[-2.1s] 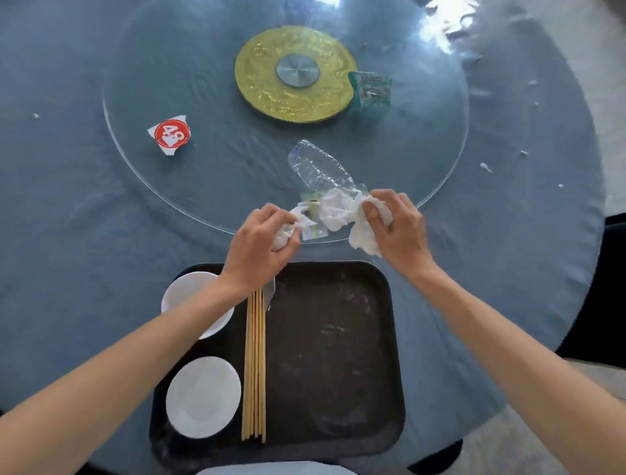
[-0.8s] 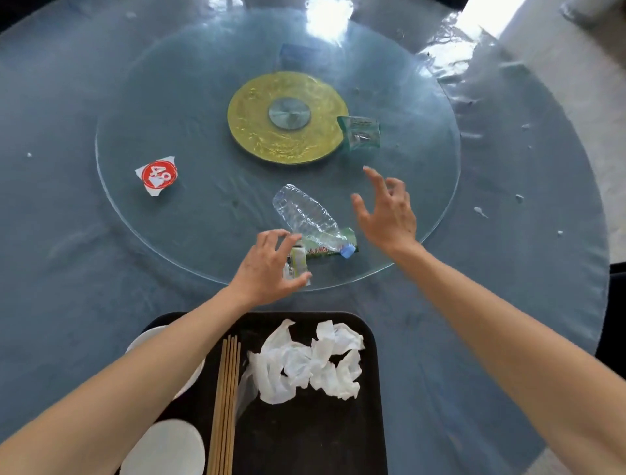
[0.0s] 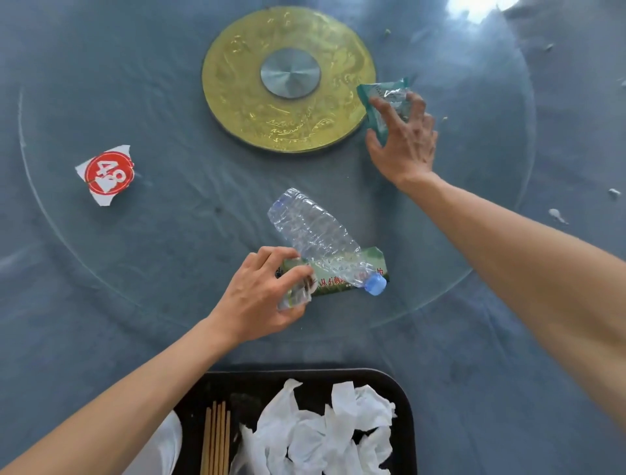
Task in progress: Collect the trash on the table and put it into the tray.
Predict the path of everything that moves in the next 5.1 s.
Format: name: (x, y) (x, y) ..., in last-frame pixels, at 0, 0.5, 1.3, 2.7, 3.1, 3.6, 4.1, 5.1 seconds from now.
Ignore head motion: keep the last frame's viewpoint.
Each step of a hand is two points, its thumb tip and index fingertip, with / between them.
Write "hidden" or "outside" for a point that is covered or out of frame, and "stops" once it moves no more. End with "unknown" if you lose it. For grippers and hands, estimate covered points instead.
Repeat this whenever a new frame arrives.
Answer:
small clear plastic wrapper: (298, 289) (275, 345) outside outside outside outside outside hidden
teal plastic packet: (385, 104) (416, 205) outside outside stops
clear plastic bottle with blue cap: (322, 240) (322, 240) (322, 240) (322, 240) (329, 249) (373, 440) outside outside
left hand: (301, 300)/(305, 272) (291, 371)/(288, 318) outside (297, 250)/(263, 195) (299, 251)/(283, 214) (295, 461)/(287, 431) outside outside
right hand: (372, 131)/(376, 99) (389, 251)/(398, 193) outside (380, 307)/(399, 274) (385, 296)/(389, 276) (475, 457)/(475, 436) outside outside

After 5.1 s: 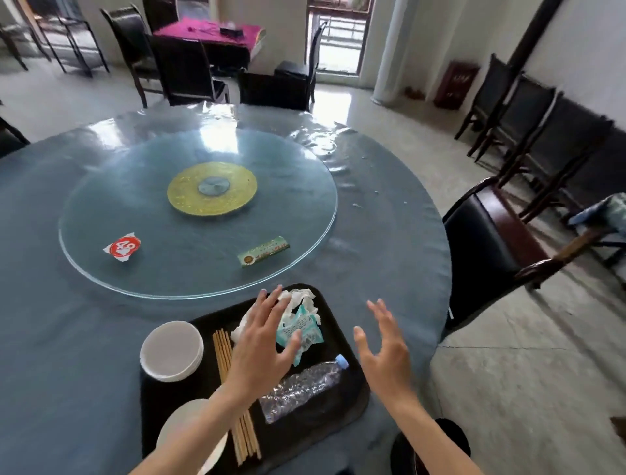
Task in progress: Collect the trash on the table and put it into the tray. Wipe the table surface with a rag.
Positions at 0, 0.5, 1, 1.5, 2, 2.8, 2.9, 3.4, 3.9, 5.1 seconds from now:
left hand: (300, 331)/(289, 293) (517, 401)/(526, 330) unknown
right hand: (356, 330)/(367, 302) (594, 454)/outside unknown

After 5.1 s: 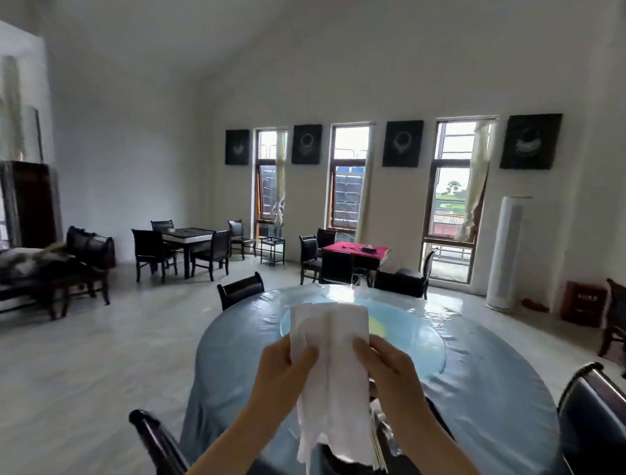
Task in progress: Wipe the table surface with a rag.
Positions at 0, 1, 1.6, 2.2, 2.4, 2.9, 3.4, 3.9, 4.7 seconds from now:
white rag: (333, 382) (163, 319) (185, 299) (190, 315) (192, 320) (189, 317) (199, 322) (218, 335) (245, 320)
left hand: (316, 350)/(316, 360) (134, 293)/(141, 297) (170, 278)/(173, 283) (202, 298)/(202, 301) (202, 312)/(206, 309) (203, 303)/(202, 310) (199, 308)/(199, 313) (194, 321)/(193, 326) (207, 312)/(210, 315)
right hand: (355, 344)/(345, 349) (206, 301)/(202, 308) (220, 289)/(219, 292) (203, 295)/(204, 292) (201, 303)/(203, 299) (200, 307)/(202, 303) (220, 319)/(218, 313) (264, 338)/(262, 333) (286, 336)/(281, 332)

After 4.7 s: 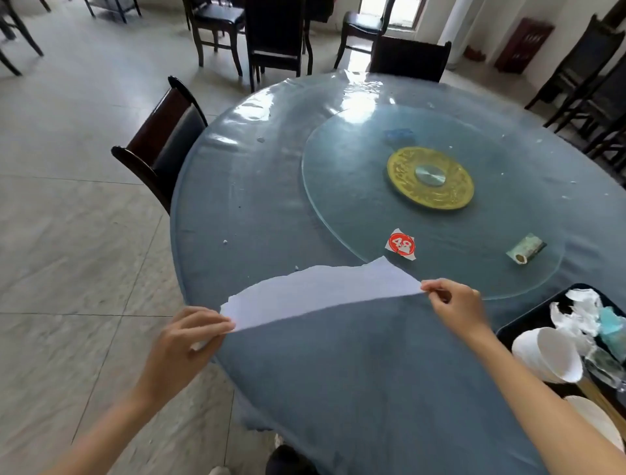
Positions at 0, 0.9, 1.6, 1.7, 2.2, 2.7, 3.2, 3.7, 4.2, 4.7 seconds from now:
white rag: (323, 291) (326, 353) (309, 330) (305, 326) (302, 322) (299, 320) (277, 282) (256, 242) (240, 203) (239, 159)
left hand: (224, 331)/(232, 325) (337, 404)/(344, 367) (310, 369)/(313, 337) (308, 367)/(311, 335) (304, 367)/(308, 333) (298, 362)/(307, 338) (271, 318)/(282, 299) (245, 274)/(257, 258) (226, 225)/(240, 215) (225, 176)/(239, 169)
right hand: (432, 297)/(420, 292) (359, 383)/(342, 350) (335, 352)/(319, 324) (331, 347)/(316, 319) (330, 346)/(313, 320) (331, 347)/(309, 331) (302, 305)/(285, 289) (276, 266)/(263, 252) (256, 227)/(247, 213) (249, 180)/(245, 167)

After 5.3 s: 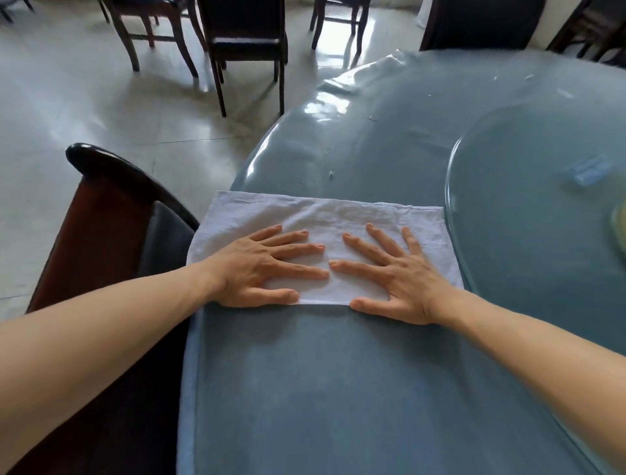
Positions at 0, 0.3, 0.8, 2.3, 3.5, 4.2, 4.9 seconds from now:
white rag: (328, 248) (325, 195) (331, 160) (392, 84) (444, 64) (504, 64) (564, 64)
left hand: (298, 292)/(326, 269) (294, 230)/(321, 212) (298, 187)/(324, 175) (361, 91)/(383, 90) (414, 70)/(435, 69) (476, 64)/(495, 68) (537, 65)/(553, 69)
right hand: (355, 300)/(334, 257) (340, 239)/(328, 206) (336, 197)/(333, 171) (379, 99)/(391, 89) (429, 75)/(445, 72) (486, 74)/(505, 71) (543, 70)/(563, 72)

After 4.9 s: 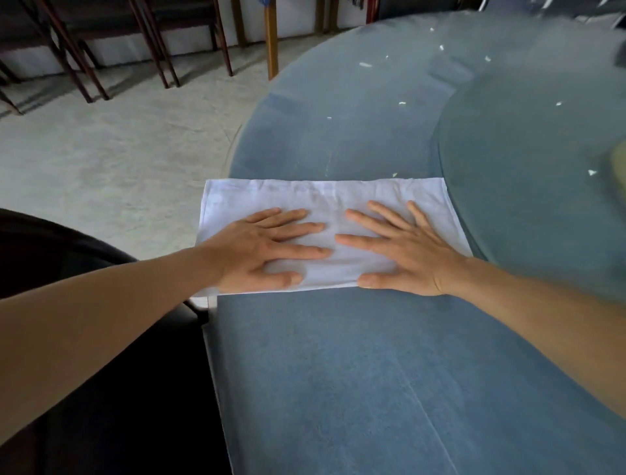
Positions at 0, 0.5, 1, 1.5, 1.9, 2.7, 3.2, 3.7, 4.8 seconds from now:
white rag: (331, 231) (327, 211) (331, 204) (329, 184) (326, 166) (338, 134) (341, 120) (352, 89) (399, 44)
left hand: (300, 273)/(329, 248) (295, 254)/(326, 227) (311, 261)/(337, 218) (305, 231)/(334, 195) (303, 205)/(334, 178) (308, 165)/(342, 146) (314, 145)/(347, 129) (324, 109)/(356, 97) (373, 56)/(403, 51)
right hand: (361, 278)/(340, 234) (352, 256)/(336, 214) (353, 250)/(338, 209) (347, 229)/(337, 189) (341, 207)/(339, 171) (345, 170)/(347, 143) (347, 155)/(351, 127) (348, 115)/(359, 97) (390, 63)/(406, 53)

